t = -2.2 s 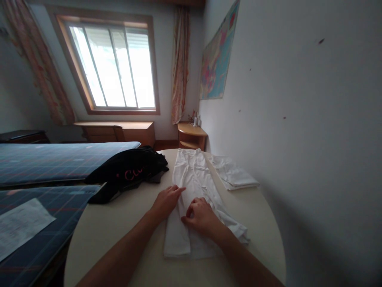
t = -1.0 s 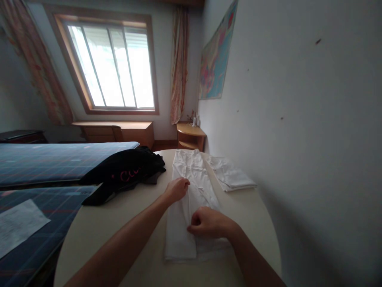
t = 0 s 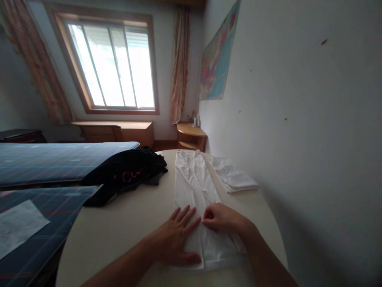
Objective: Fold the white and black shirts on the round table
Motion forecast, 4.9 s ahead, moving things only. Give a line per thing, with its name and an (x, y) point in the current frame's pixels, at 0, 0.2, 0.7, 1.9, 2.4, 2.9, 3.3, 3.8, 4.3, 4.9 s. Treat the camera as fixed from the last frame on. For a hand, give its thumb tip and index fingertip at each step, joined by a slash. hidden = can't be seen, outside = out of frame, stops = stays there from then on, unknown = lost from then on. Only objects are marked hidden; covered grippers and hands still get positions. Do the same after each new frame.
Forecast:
white shirt: (199, 198) (199, 204) (199, 205) (199, 204) (196, 201) (194, 195) stops
left hand: (200, 265)/(201, 219) (202, 272)/(207, 227) (199, 250)/(198, 213) (197, 258)/(198, 214) (194, 236)/(193, 207) (189, 223)/(195, 205) (220, 252)/(233, 243) (218, 242)/(231, 237) (207, 241)/(213, 242) (192, 257)/(200, 249)
right hand: (206, 224)/(207, 227) (211, 238)/(214, 244) (195, 181)/(192, 180) (190, 184)/(191, 176) (195, 189)/(195, 181) (199, 185)/(196, 185) (207, 198)/(206, 200) (207, 198)/(206, 202) (207, 197)/(205, 197) (205, 199)/(203, 198)

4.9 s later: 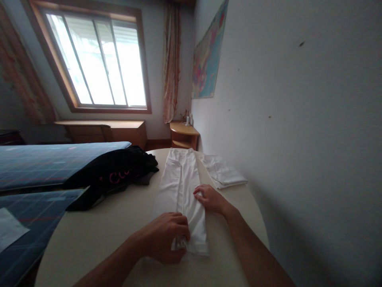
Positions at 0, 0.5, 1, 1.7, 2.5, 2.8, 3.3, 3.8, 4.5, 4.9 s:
left hand: (181, 253)/(188, 244) (206, 259)/(206, 252) (214, 268)/(217, 265) (177, 240)/(189, 240) (177, 253)/(185, 249) (176, 252)/(181, 250) (190, 266)/(192, 251) (207, 264)/(209, 258) (216, 275)/(217, 266) (181, 228)/(183, 227)
right hand: (196, 196)/(193, 195) (195, 196)/(193, 195) (196, 197)/(193, 195) (185, 201)/(180, 201) (183, 201)/(181, 203) (181, 199)/(178, 200) (181, 203)/(176, 198) (186, 197)/(182, 196) (184, 206)/(181, 196) (184, 209)/(180, 197)

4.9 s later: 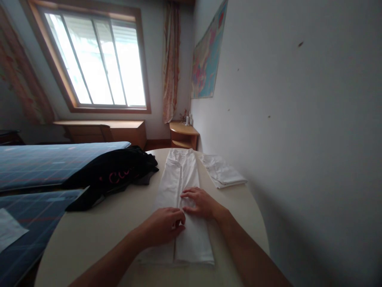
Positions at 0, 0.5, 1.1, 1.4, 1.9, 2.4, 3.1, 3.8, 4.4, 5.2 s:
white shirt: (180, 195) (185, 202) (185, 204) (184, 204) (184, 204) (185, 204) (186, 205) (185, 203) (183, 197) (182, 195)
left hand: (181, 228)/(183, 226) (186, 230)/(192, 225) (187, 237)/(188, 206) (186, 237)/(189, 210) (186, 236)/(189, 205) (181, 239)/(184, 215) (178, 274)/(182, 269) (168, 248)/(180, 235) (172, 190)/(175, 185) (177, 240)/(178, 226)
right hand: (184, 209)/(180, 197) (187, 200)/(183, 194) (186, 194)/(184, 195) (185, 199)/(182, 189) (184, 199)/(183, 188) (191, 212)/(186, 201) (200, 276)/(194, 264) (201, 228)/(200, 231) (196, 189)/(193, 183) (192, 237)/(187, 220)

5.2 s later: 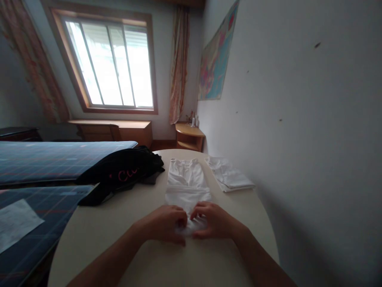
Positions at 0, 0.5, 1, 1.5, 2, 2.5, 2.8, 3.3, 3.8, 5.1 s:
white shirt: (188, 197) (188, 216) (189, 219) (188, 226) (187, 227) (186, 227) (188, 227) (188, 227) (188, 235) (188, 232)
left hand: (182, 242)/(183, 228) outside/(183, 281) (170, 216)/(172, 208) (166, 231)/(167, 222) (174, 195)/(180, 193) (179, 181)/(184, 177) (180, 177)/(182, 178) (187, 192)/(185, 182) (194, 216)/(196, 198) (179, 193)/(181, 184)
right hand: (197, 240)/(193, 222) (199, 221)/(199, 219) (206, 218)/(207, 214) (207, 226)/(206, 222) (201, 220)/(201, 219) (199, 224)/(198, 218) (199, 224)/(198, 218) (196, 221)/(193, 211) (212, 188)/(209, 186) (189, 183)/(191, 181)

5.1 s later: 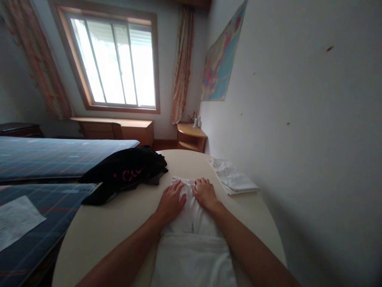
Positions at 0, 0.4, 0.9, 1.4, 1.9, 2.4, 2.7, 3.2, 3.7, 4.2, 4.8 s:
white shirt: (192, 234) (192, 232) (193, 233) (194, 236) (193, 237) (193, 232) (192, 226) (194, 238) (192, 234) stops
left hand: (183, 195)/(186, 185) (177, 188)/(177, 181) (186, 214)/(183, 214) (177, 247)/(176, 234) (172, 248)/(177, 237) (179, 193)/(178, 192) (175, 198)/(176, 187) (177, 200)/(179, 194) (174, 187)/(175, 179) (176, 195)/(180, 185) (178, 197)/(187, 187)
right hand: (194, 185)/(195, 183) (195, 199)/(194, 190) (199, 218)/(203, 218) (211, 251)/(211, 241) (213, 256)/(211, 242) (206, 199)/(204, 197) (207, 198)/(202, 187) (212, 206)/(204, 200) (209, 190)/(205, 183) (205, 200)/(201, 189) (209, 201)/(205, 190)

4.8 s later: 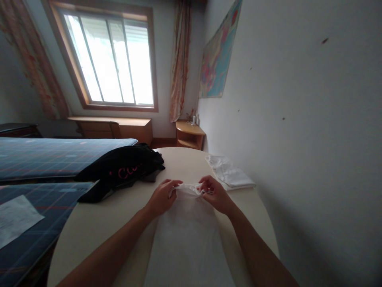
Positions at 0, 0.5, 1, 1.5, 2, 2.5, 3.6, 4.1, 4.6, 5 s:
white shirt: (187, 230) (188, 230) (187, 231) (187, 226) (187, 226) (187, 227) (187, 197) (184, 191) stops
left hand: (173, 193)/(182, 184) (186, 204)/(191, 192) (182, 194)/(186, 192) (185, 181)/(188, 176) (167, 184)/(172, 176) (166, 184)/(171, 180) (185, 203)/(184, 189) (182, 216)/(184, 193) (177, 224)/(183, 220) (176, 212)/(180, 209)
right hand: (203, 196)/(200, 185) (200, 201)/(200, 191) (198, 206)/(197, 193) (202, 184)/(206, 172) (203, 185)/(200, 178) (203, 184)/(199, 177) (185, 201)/(185, 189) (179, 225)/(183, 192) (190, 216)/(190, 191) (192, 229)/(183, 200)

